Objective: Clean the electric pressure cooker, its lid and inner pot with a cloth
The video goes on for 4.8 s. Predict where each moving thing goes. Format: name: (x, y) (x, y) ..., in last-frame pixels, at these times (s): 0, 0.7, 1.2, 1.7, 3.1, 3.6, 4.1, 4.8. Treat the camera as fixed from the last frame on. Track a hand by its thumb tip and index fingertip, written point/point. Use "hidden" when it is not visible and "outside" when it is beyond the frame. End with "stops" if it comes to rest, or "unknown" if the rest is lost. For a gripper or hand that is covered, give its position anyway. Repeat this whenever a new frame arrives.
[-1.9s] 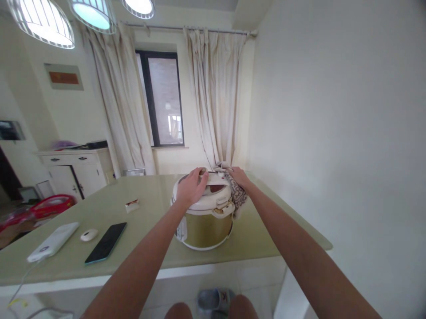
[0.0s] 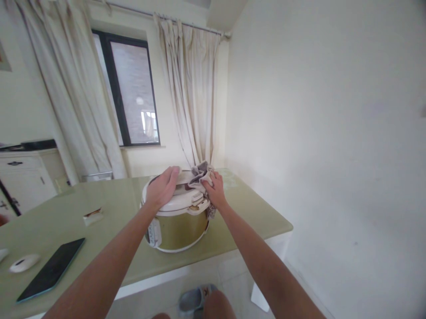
patterned beige cloth: (203, 182) (189, 192) (182, 205) (197, 185) (199, 183) (212, 225) (180, 189) (196, 186)
left hand: (176, 169)/(179, 172) (164, 166)/(174, 170) (167, 169)/(175, 170) (168, 170)/(173, 170) (169, 170)/(175, 172) (170, 170)/(174, 172) (154, 167)/(166, 160) (170, 172)/(172, 163)
right hand: (202, 178)/(200, 176) (178, 189)/(183, 186) (191, 221)/(180, 214) (189, 167)/(189, 166) (187, 166)/(190, 164) (205, 196)/(207, 199) (176, 198)/(176, 189) (183, 181)/(186, 176)

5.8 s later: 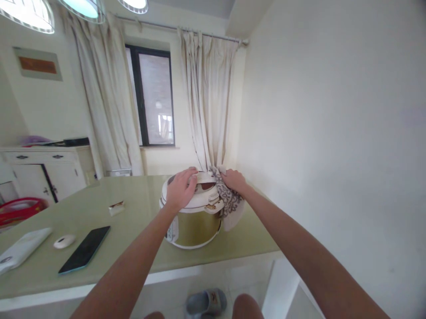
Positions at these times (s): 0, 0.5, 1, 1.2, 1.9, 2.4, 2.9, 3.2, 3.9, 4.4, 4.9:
patterned beige cloth: (216, 186) (217, 188) (226, 199) (230, 204) (217, 185) (218, 191) (216, 193) (213, 192) (210, 207) (202, 235) (213, 237)
left hand: (195, 176)/(199, 173) (195, 176)/(199, 172) (193, 175)/(192, 167) (192, 173)/(190, 166) (195, 176)/(195, 171) stops

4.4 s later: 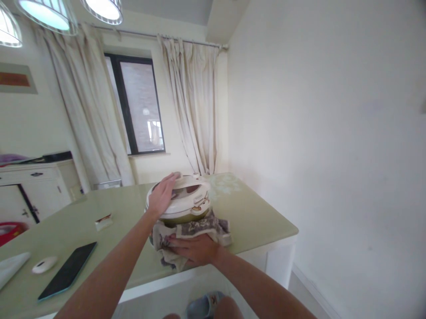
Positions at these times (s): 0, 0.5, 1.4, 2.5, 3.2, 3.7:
patterned beige cloth: (191, 237) (203, 238) (220, 236) (192, 224) (156, 198) hidden
left hand: (172, 178)/(178, 175) (173, 179)/(179, 175) (177, 179)/(180, 175) (204, 208)/(189, 179) (161, 183)/(160, 185) unknown
right hand: (180, 262)/(168, 251) (193, 261)/(184, 240) (206, 223)/(206, 221) (188, 187)/(187, 187) (170, 173)/(173, 173) (172, 175)/(174, 174)

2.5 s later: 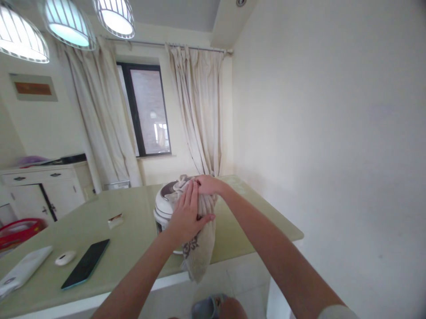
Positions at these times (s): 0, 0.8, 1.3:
patterned beige cloth: (198, 226) (164, 200) hidden
left hand: (209, 211)/(196, 182) (169, 186)/(168, 187) unknown
right hand: (194, 190)/(193, 190) (177, 177)/(180, 176) (179, 178)/(181, 177)

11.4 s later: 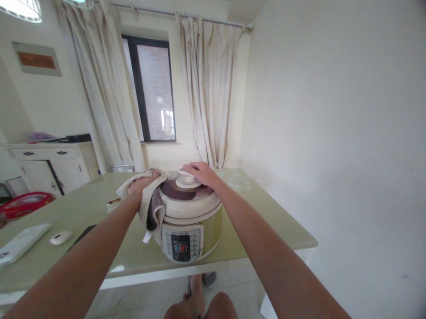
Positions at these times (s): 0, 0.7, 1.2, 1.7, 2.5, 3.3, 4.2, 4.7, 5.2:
patterned beige cloth: hidden hidden (163, 197) (182, 207) hidden (185, 198) (202, 207) (197, 217) (192, 226)
right hand: (182, 166)/(184, 174) (188, 160)/(188, 168) (188, 160)/(188, 167) (190, 159)/(189, 167) (192, 156)/(192, 166) (189, 158)/(187, 166) (184, 165)/(183, 170) stops

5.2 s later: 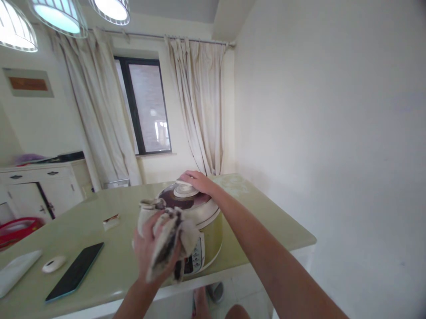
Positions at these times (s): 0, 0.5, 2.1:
patterned beige cloth: (192, 235) (188, 245) (155, 198)
right hand: (180, 176)/(179, 181) (181, 189)/(182, 177) (180, 185)/(181, 179)

